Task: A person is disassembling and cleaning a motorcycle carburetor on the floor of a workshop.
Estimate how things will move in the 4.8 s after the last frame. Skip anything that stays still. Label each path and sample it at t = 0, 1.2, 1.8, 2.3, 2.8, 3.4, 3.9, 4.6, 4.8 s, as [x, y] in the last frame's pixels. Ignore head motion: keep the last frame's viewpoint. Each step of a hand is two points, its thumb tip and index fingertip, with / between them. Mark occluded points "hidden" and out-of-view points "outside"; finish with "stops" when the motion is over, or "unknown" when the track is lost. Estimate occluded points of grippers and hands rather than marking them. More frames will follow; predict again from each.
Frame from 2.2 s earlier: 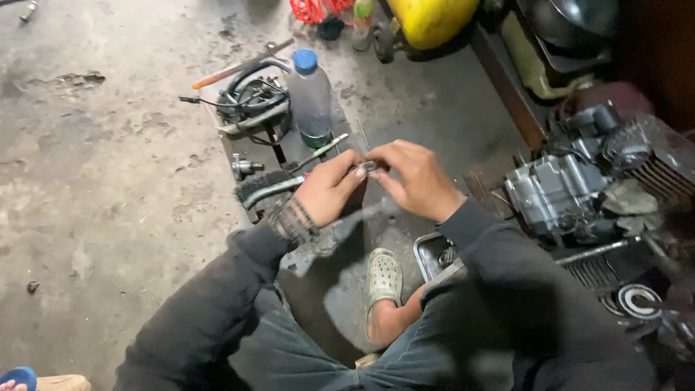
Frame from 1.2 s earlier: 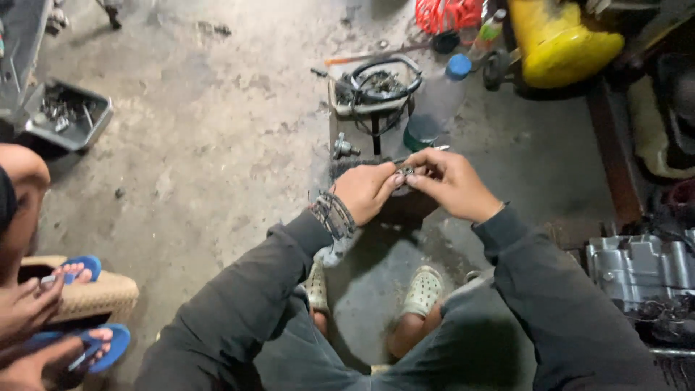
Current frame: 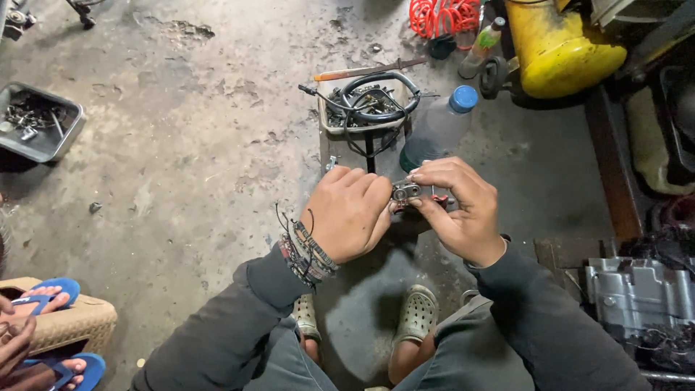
small metal rocker arm: [405, 192] [405, 203] [405, 202] [404, 202] [402, 204] [400, 209] [397, 203] [386, 214] [387, 210]
left hand: [393, 204]/[378, 201] [393, 214]/[380, 209] [394, 215]/[380, 209] [392, 214]/[379, 209] [390, 214]/[379, 209] [387, 215]/[377, 225] [383, 208]/[376, 220] [369, 212]/[373, 222] [375, 211]/[369, 219]
right hand: [411, 195]/[416, 180] [407, 204]/[417, 193] [408, 206]/[418, 192] [407, 206]/[415, 192] [406, 211]/[414, 194] [404, 215]/[410, 202] [402, 207]/[407, 197] [391, 222]/[388, 207] [389, 220]/[392, 205]

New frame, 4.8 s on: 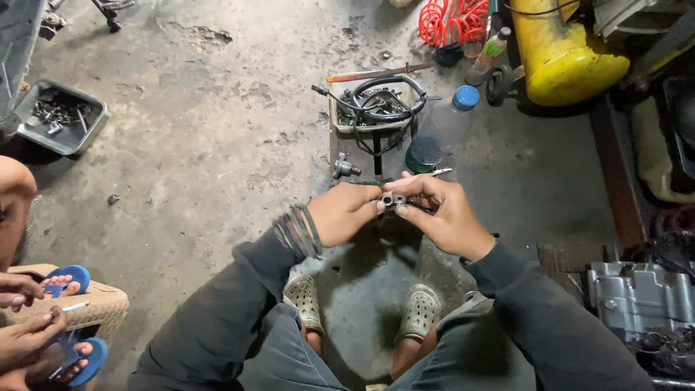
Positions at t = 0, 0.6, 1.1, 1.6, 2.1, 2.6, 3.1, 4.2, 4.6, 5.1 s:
small metal rocker arm: [392, 201] [391, 200] [390, 193] [389, 190] [394, 191] [398, 201] [397, 201] [398, 202] [398, 196] [407, 197]
left hand: [380, 202]/[374, 211] [377, 200]/[378, 210] [380, 197]/[371, 209] [381, 192]/[369, 203] [383, 194]/[373, 203] [384, 206]/[376, 210] [383, 207]/[375, 209] [385, 211]/[377, 210] [385, 203]/[375, 215] [397, 206]/[391, 227]
right hand: [394, 210]/[397, 196] [395, 207]/[392, 193] [393, 200]/[392, 186] [395, 199]/[397, 184] [399, 197]/[401, 181] [400, 207]/[407, 193] [400, 206]/[405, 194] [400, 208]/[403, 194] [403, 203]/[413, 185] [413, 205]/[413, 192]

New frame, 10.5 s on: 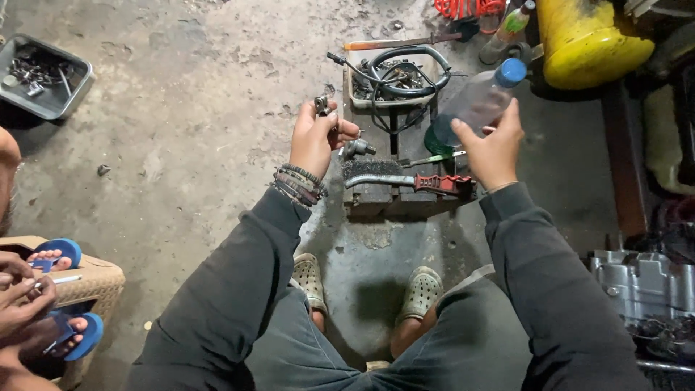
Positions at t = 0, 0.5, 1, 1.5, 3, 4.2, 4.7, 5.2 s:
small metal rocker arm: [323, 106] [340, 112] [359, 111] [354, 101] hidden [353, 112] [347, 110] [342, 110]
clear plastic bottle with blue cap: [476, 108] [507, 91] [489, 83] [482, 80] [507, 81] [484, 83] [483, 77] [483, 77]
white tray of bolts and black cable: [391, 79] [391, 79] [391, 79] [391, 79] [396, 99] stops
left hand: [333, 116]/[332, 105] [350, 123]/[350, 111] [365, 124]/[369, 110] [363, 109]/[362, 106] [390, 165]/[394, 154] [364, 122]/[356, 114] [361, 115]/[352, 113] [354, 117]/[347, 114]
right hand: [455, 123]/[492, 97] [480, 99]/[535, 80] [468, 100]/[514, 73] [463, 96]/[500, 69] [486, 92]/[533, 68] [469, 100]/[518, 71] [382, 129]/[379, 102] [376, 120]/[375, 118]

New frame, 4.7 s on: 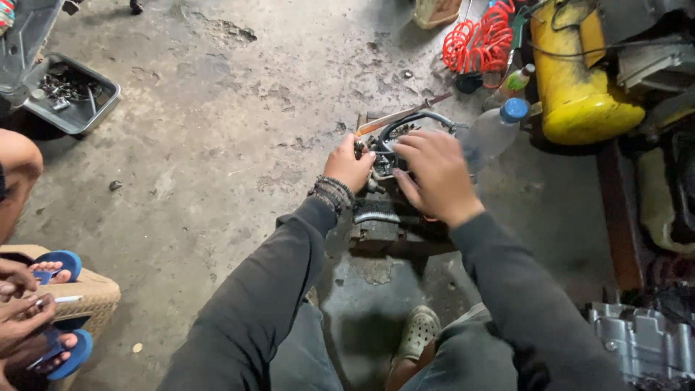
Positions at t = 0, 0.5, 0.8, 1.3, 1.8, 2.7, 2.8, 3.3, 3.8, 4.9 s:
small metal rocker arm: [359, 148] [355, 148] [353, 148] [369, 151] [377, 166] [379, 171] [379, 169] [377, 171] [379, 176] [382, 182]
small metal rocker arm: hidden hidden hidden [402, 164] [416, 177] [420, 181] [419, 179] [417, 180] [422, 182] [426, 193]
left hand: [373, 154]/[364, 151] [366, 155]/[359, 151] [365, 153]/[357, 151] [396, 154]/[390, 153] [400, 158]/[394, 175] [403, 162]/[398, 177] [402, 162]/[398, 176] [401, 164]/[398, 179] [407, 170]/[404, 181] [413, 176]/[408, 183]
right hand: [394, 170]/[393, 146] [386, 159]/[385, 157] [389, 154]/[387, 150] [405, 169]/[397, 148] [418, 200]/[426, 173] [423, 191]/[428, 177] [422, 190]/[430, 177] [422, 189]/[427, 177] [430, 188]/[438, 178] [431, 196]/[438, 188]

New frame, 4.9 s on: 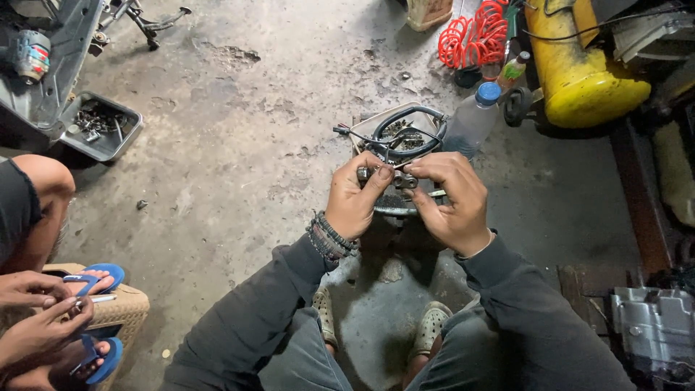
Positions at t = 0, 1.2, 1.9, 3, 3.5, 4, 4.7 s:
left hand: [390, 165]/[389, 174] [392, 171]/[392, 176] [389, 169]/[394, 178] [394, 174]/[395, 182] [394, 169]/[395, 156] [386, 168]/[392, 157] [397, 171]/[395, 163]

